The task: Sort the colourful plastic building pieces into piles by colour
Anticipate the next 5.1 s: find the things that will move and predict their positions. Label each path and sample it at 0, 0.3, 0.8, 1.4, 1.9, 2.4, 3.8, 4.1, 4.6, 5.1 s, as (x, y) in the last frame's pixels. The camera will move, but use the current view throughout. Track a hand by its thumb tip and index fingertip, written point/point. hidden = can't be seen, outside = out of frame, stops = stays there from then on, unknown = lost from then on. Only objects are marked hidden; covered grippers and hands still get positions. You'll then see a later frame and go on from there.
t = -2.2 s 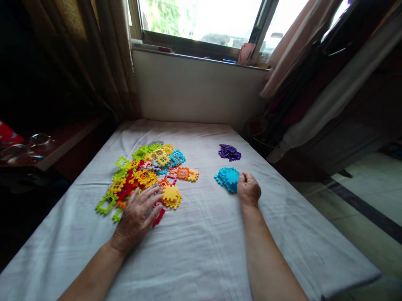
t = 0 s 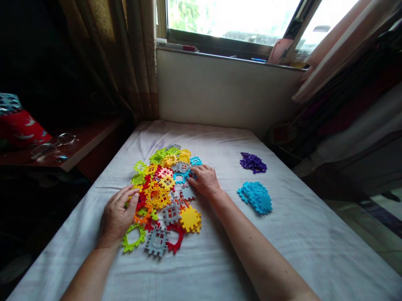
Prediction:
light blue frame piece: (192, 176) (204, 175) hidden hidden hidden hidden hidden hidden hidden hidden
light blue open frame piece: hidden hidden (196, 169) (196, 169) (197, 171) (238, 165) hidden hidden hidden hidden
light blue ring piece: (180, 179) (180, 179) (180, 179) (180, 179) (180, 179) (180, 179) (220, 173) (256, 185) hidden hidden
light blue window piece: (195, 161) (195, 161) (195, 161) (195, 161) (195, 161) (195, 161) (195, 161) (195, 161) (195, 161) (204, 162)
right hand: (189, 178)/(189, 170) (207, 172)/(201, 168) (247, 177)/(243, 175) (201, 167)/(202, 169) (202, 170)/(204, 169) (238, 166)/(239, 164) (225, 169)/(221, 170) (263, 179)/(259, 179) (201, 168)/(199, 162) (208, 160)/(208, 162)

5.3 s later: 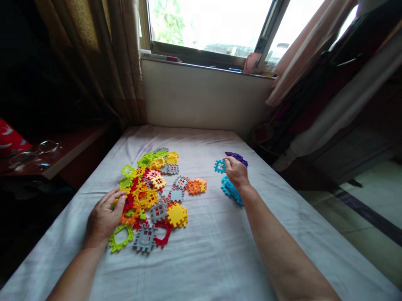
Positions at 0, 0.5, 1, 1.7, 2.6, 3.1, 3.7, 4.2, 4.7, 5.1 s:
pile of light blue pieces: (231, 190) (237, 189) (213, 170) (207, 155) stops
solid yellow square piece: (177, 215) (177, 215) (177, 215) (177, 215) (177, 215) (177, 215) (177, 215) (188, 219) (196, 208) (228, 197)
left hand: (123, 197)/(126, 194) (121, 197)/(123, 194) (123, 198)/(125, 194) (123, 200)/(124, 195) (127, 199)/(123, 190) (128, 200)/(126, 189) (151, 228)/(150, 208) (160, 234)/(161, 222) (163, 241)/(167, 228) (162, 241)/(166, 232)
right hand: (226, 161)/(221, 161) (236, 181)/(243, 172) (209, 168)/(215, 159) (179, 149)/(185, 139) (154, 177)/(156, 174) (161, 165)/(164, 163) (188, 218)/(188, 209) (186, 226)/(186, 210) (194, 213)/(196, 197) (224, 200)/(229, 191)

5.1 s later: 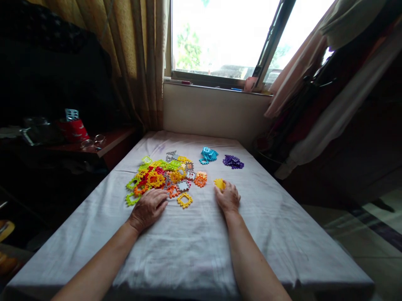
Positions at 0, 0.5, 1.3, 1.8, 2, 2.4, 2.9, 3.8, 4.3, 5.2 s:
yellow window piece: (202, 176) (202, 176) (206, 178) (223, 185) (221, 185) (221, 185) hidden hidden hidden hidden
yellow frame piece: hidden hidden hidden hidden hidden (182, 169) (211, 175) (222, 184) (222, 184) hidden
yellow arch frame piece: hidden hidden hidden hidden hidden hidden (181, 172) (181, 172) (186, 173) (228, 184)
left hand: (166, 202)/(169, 198) (158, 194)/(161, 191) stops
right hand: (216, 186)/(221, 181) (203, 186)/(204, 180) (205, 181)/(208, 176) (224, 186)/(229, 184) (218, 184)/(221, 181) (177, 178)/(177, 171) (215, 176)/(215, 175) (188, 178)/(186, 170) (187, 178)/(189, 173) (207, 182)/(205, 180)

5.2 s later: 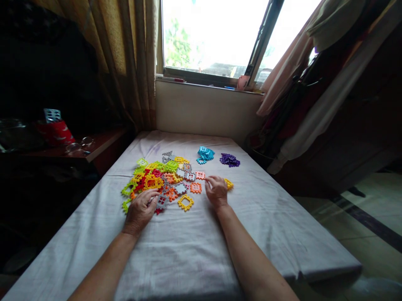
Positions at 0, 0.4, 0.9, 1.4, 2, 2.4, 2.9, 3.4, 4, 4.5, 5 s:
yellow cut-out piece: (171, 166) (171, 166) (171, 178) (179, 174) (233, 185) hidden hidden hidden hidden hidden hidden
yellow lattice piece: (153, 182) (153, 182) (153, 182) (153, 182) (153, 182) (162, 187) (165, 188) (222, 184) (226, 184) hidden hidden
yellow lattice piece: hidden hidden hidden hidden hidden hidden hidden (164, 191) (158, 195) (163, 192) (225, 182)
left hand: (157, 197)/(159, 195) (156, 197)/(159, 195) (146, 193)/(147, 188) (151, 196)/(149, 189) (156, 198)/(154, 189) (158, 200)/(159, 193) (160, 203)/(163, 193) (161, 203)/(161, 198) (159, 203)/(159, 201) (157, 197)/(160, 195) (156, 197)/(153, 182)
right hand: (208, 182)/(205, 180) (176, 181)/(180, 179) (176, 182)/(178, 179) (185, 181)/(186, 177) (230, 187)/(235, 184) (221, 185)/(222, 179) (166, 196)/(168, 186) (222, 188)/(226, 184) (203, 192)/(200, 190) (168, 195)/(165, 187) (227, 183)/(228, 179)

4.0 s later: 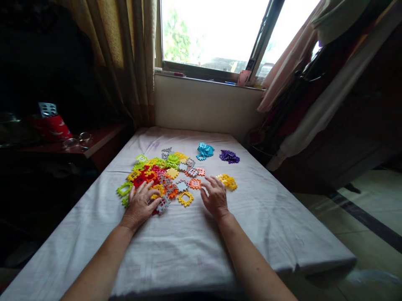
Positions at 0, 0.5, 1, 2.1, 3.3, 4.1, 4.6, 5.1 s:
yellow lattice piece: (158, 191) (162, 187) (224, 178) (224, 181) hidden hidden hidden hidden
yellow square frame piece: (185, 198) (185, 198) (185, 198) (179, 195) (222, 180) hidden hidden hidden
solid yellow square piece: (172, 173) (172, 173) (172, 173) (172, 173) (172, 173) (185, 165) (218, 177) (218, 177)
left hand: (159, 198)/(158, 196) (156, 192)/(159, 191) (155, 192)/(152, 177) (166, 201)/(167, 191) (171, 184)/(170, 186) (183, 164)/(183, 165) (218, 174)/(218, 173) (187, 160)/(186, 157)
right hand: (202, 188)/(200, 185) (168, 190)/(165, 183) (226, 178)/(227, 175) (177, 190)/(179, 188) (231, 172)/(228, 174) (234, 172)/(231, 171) (236, 172)/(233, 171) (209, 180)/(212, 171)

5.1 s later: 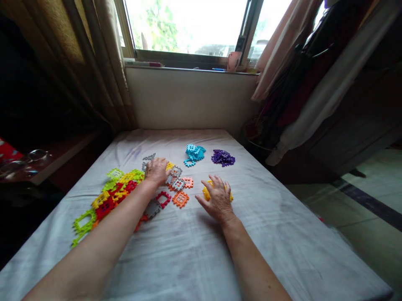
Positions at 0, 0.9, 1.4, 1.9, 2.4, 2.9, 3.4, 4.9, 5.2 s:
yellow cut-out piece: (169, 167) (200, 182) (213, 185) hidden hidden hidden hidden hidden hidden
yellow window piece: hidden (168, 165) (173, 166) (170, 170) (168, 162) (202, 176) (213, 187) hidden hidden
left hand: (171, 171)/(170, 167) (201, 182)/(202, 182) (172, 168)/(177, 165) (167, 173)/(170, 169) (172, 167)/(171, 157) (204, 183)/(204, 173) (200, 175)/(199, 168) (178, 183)/(181, 178) (157, 196)/(160, 187)
right hand: (198, 195)/(201, 183) (232, 179)/(225, 178) (231, 179)/(224, 179) (230, 179)/(224, 179) (230, 179)/(223, 179) (232, 179)/(225, 180) (234, 178)/(226, 179) (200, 194)/(200, 184) (204, 192)/(205, 186)

